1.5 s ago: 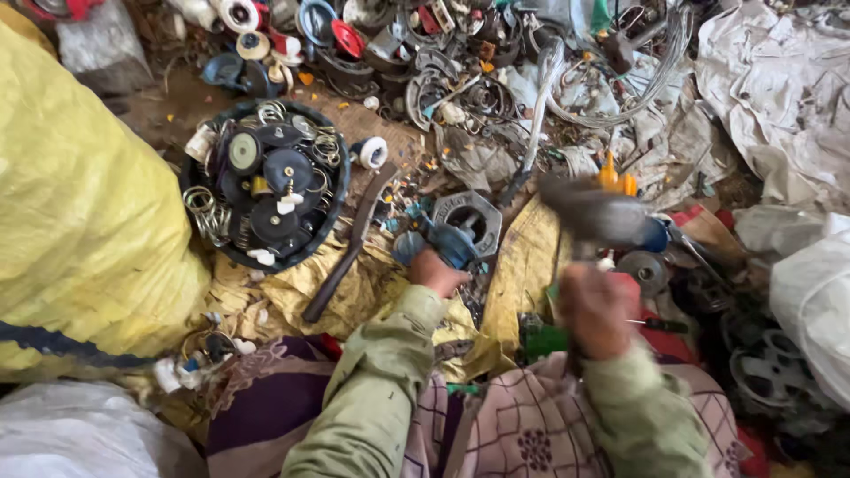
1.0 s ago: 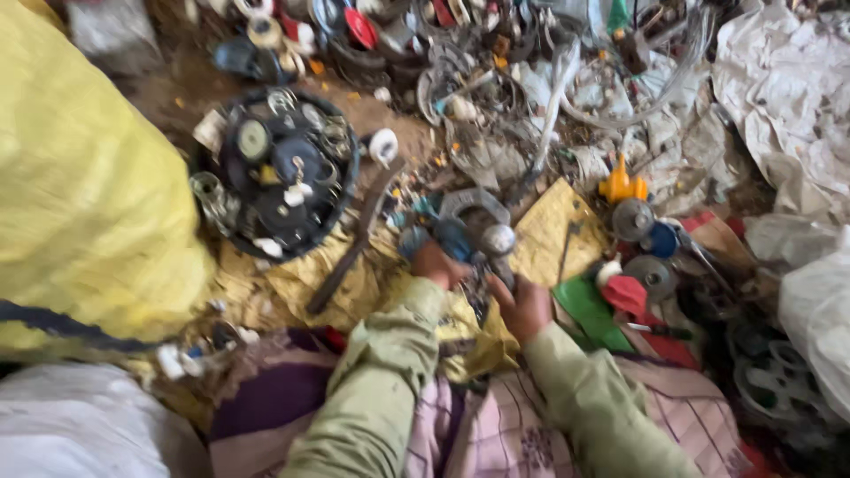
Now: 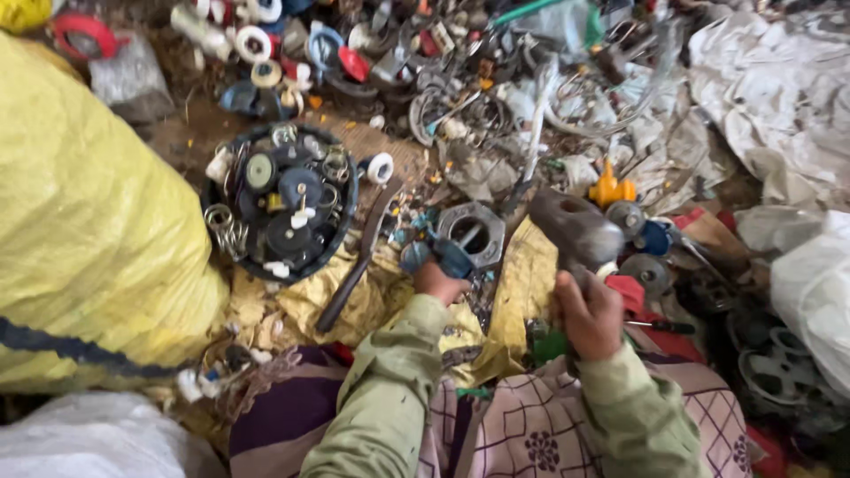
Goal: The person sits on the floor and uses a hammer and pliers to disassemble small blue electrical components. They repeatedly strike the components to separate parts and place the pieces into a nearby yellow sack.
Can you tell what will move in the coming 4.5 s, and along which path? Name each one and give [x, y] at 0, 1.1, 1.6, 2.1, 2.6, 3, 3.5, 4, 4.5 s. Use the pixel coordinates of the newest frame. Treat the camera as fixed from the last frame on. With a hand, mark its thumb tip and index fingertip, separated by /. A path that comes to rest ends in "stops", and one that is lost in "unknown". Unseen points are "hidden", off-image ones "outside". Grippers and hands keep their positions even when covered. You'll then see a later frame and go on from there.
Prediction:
hammer: [582, 259] [533, 298] stops
blue regulator housing: [452, 258] [476, 286] [501, 314] stops
black-rimmed metal diaphragm disc: hidden [481, 285] [508, 314] [507, 317] [507, 315] [509, 320] [509, 320] [509, 316] [512, 323]
left hand: [468, 283]/[447, 267] [492, 294]/[469, 261] [516, 326]/[508, 284] [503, 325]/[507, 291] [511, 333]/[505, 291] [506, 341]/[510, 297] [520, 332]/[502, 292] [511, 328]/[506, 290] [509, 332]/[508, 292]
right hand: [564, 278]/[560, 298] [522, 312]/[530, 300] [500, 351]/[514, 329] [506, 341]/[512, 327] [501, 346]/[506, 331] [503, 349]/[509, 339] [522, 334]/[524, 331] [537, 309]/[543, 299] [523, 312]/[531, 302]

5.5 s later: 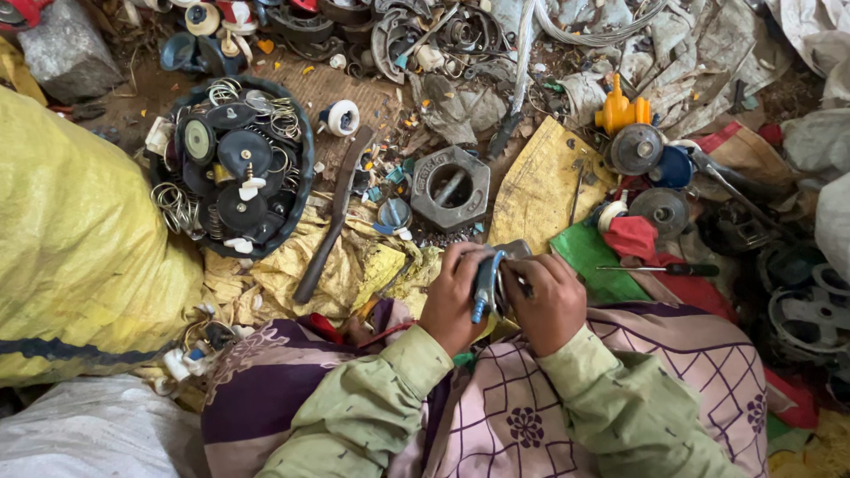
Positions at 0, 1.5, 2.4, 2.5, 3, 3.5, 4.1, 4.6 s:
blue regulator housing: [487, 283] [476, 278] [463, 220] [468, 217] [498, 227] [530, 237] [497, 246] [577, 203]
black-rimmed metal diaphragm disc: [501, 285] [486, 284] [551, 211] [518, 191] [217, 154] [207, 185] stops
red-handled pliers: [343, 329] [343, 329] hidden hidden hidden hidden hidden [363, 312]
left hand: [485, 292]/[490, 253] [493, 295]/[485, 252] [485, 227]/[464, 201] [494, 230]/[466, 204] [494, 214]/[468, 187] [512, 260]/[501, 212] [410, 278]/[384, 270] [399, 320]/[398, 322]
right hand: [506, 270]/[513, 264] [515, 268]/[522, 255] [578, 203]/[584, 194] [541, 178]/[549, 167] [267, 94]/[272, 85] [558, 229]/[545, 211] [524, 221]/[498, 228] [628, 190]/[569, 178]

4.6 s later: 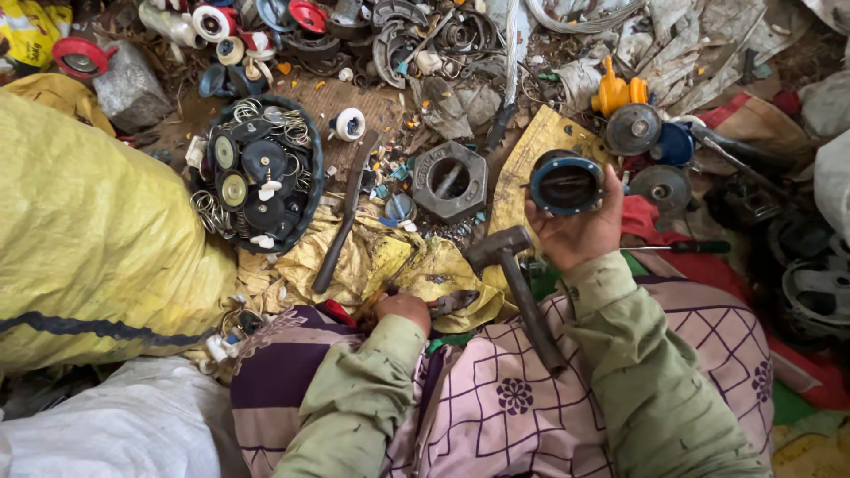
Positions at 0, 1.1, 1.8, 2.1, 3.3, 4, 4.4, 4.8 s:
hammer: [518, 285] [518, 285] [518, 285] [518, 285] [533, 273] [548, 220] [576, 125] [574, 162]
blue regulator housing: [566, 185] [540, 194] [527, 195] [524, 198] [453, 163] stops
red-handled pliers: [379, 303] [413, 227] [466, 255] [465, 256] [421, 200] stops
left hand: [415, 311]/[415, 313] [409, 258]/[428, 256] [462, 273]/[482, 268] [486, 282]/[497, 290] [447, 229]/[429, 210] [446, 213]/[443, 209] stops
right hand: [614, 168]/[557, 161] [585, 180]/[544, 174] [552, 203]/[541, 166] [545, 210]/[541, 169] [525, 295]/[545, 295] [536, 291]/[548, 261] [539, 180]/[553, 185] [575, 205]/[579, 238]

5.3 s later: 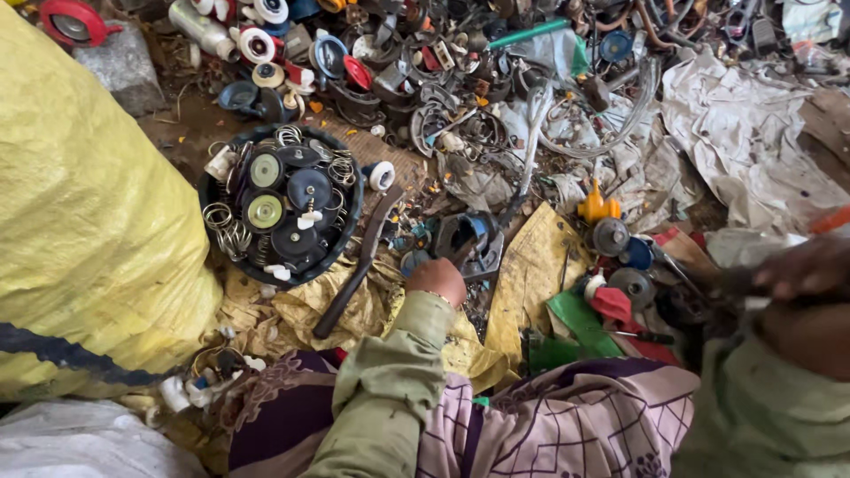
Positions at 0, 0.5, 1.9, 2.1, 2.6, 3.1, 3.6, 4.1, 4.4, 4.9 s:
hammer: [757, 279] [556, 233] [800, 260] [779, 210] [697, 213] [800, 256] [556, 294] [558, 292] [558, 292] [565, 291]
blue regulator housing: [466, 234] [470, 229] [471, 227] [472, 231] [464, 228] [482, 241] [458, 247] [431, 259] [437, 246] [425, 264]
red-handled pliers: [456, 256] [458, 255] [457, 253] [457, 255] [453, 256] [476, 274] [473, 283] [449, 301] [458, 299] [438, 309]
left hand: [451, 277]/[448, 279] [450, 271]/[448, 275] [447, 277]/[443, 276] [446, 279]/[443, 281] [442, 274]/[439, 274] [435, 275]/[439, 265] [404, 296]/[411, 269] [376, 296]/[389, 272] [382, 324]/[382, 278] [383, 337]/[382, 303]
right hand: outside/[805, 272] [559, 270]/[551, 298] [849, 262]/[761, 271] [740, 225]/[686, 237] [675, 275]/[639, 299] [694, 315]/[672, 326] [521, 295]/[525, 301] stops

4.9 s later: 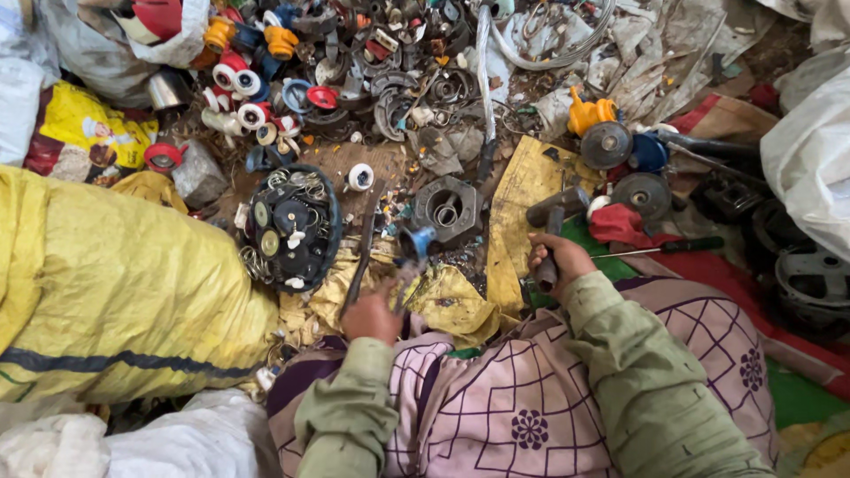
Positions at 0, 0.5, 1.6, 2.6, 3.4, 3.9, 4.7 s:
hammer: [554, 226] [554, 229] [552, 223] [551, 244] [512, 258] stops
blue regulator housing: [416, 240] [428, 263] [437, 261] stops
red-handled pliers: [401, 283] [419, 302] hidden [437, 312] stops
coiled metal spring ring: [446, 212] [446, 212] [444, 217] [396, 249] [439, 261] [528, 241] [538, 242]
left hand: [400, 312]/[391, 284] [429, 329]/[415, 315] [444, 223]/[438, 225] [399, 253]/[398, 249] [451, 263]/[450, 259] [492, 232]/[498, 225] [462, 236]/[466, 232]
right hand: [533, 235]/[535, 238] [538, 239]/[542, 244] [538, 242]/[541, 249] [539, 274]/[546, 281] [512, 267]/[514, 277] [539, 240]/[535, 232] [552, 230]/[557, 222]

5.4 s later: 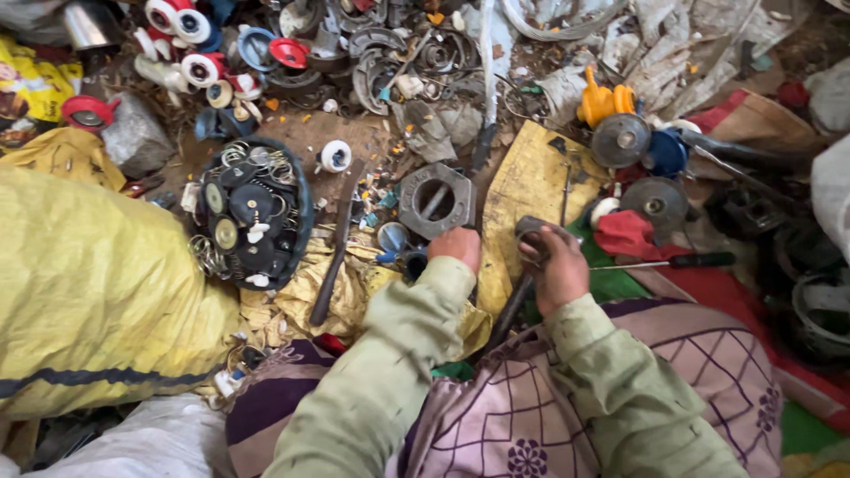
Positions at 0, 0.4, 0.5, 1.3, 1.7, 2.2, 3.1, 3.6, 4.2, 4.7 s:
coiled metal spring ring: [533, 248] [525, 266] [525, 267] [522, 269] [522, 273] [524, 274] [520, 271] [515, 274] [517, 276] [516, 264]
light blue broken fragments: hidden hidden hidden hidden hidden [386, 215] [413, 197] [515, 273] [516, 277] [514, 265]
left hand: [470, 251]/[468, 250] [357, 203]/[354, 183] [349, 207]/[354, 182] [393, 198]/[389, 187] [379, 199]/[381, 190] [382, 197]/[389, 184] [419, 208]/[408, 184] [396, 213]/[402, 195] [378, 223]/[384, 216] [443, 238]/[436, 214]
right hand: [551, 233]/[546, 224] [539, 232]/[515, 243] [537, 233]/[516, 244] [532, 234]/[503, 247] [528, 241]/[502, 253] [529, 241]/[504, 254] [527, 235]/[501, 248] [517, 242]/[497, 255] [515, 244]/[498, 257] [530, 226]/[491, 239]

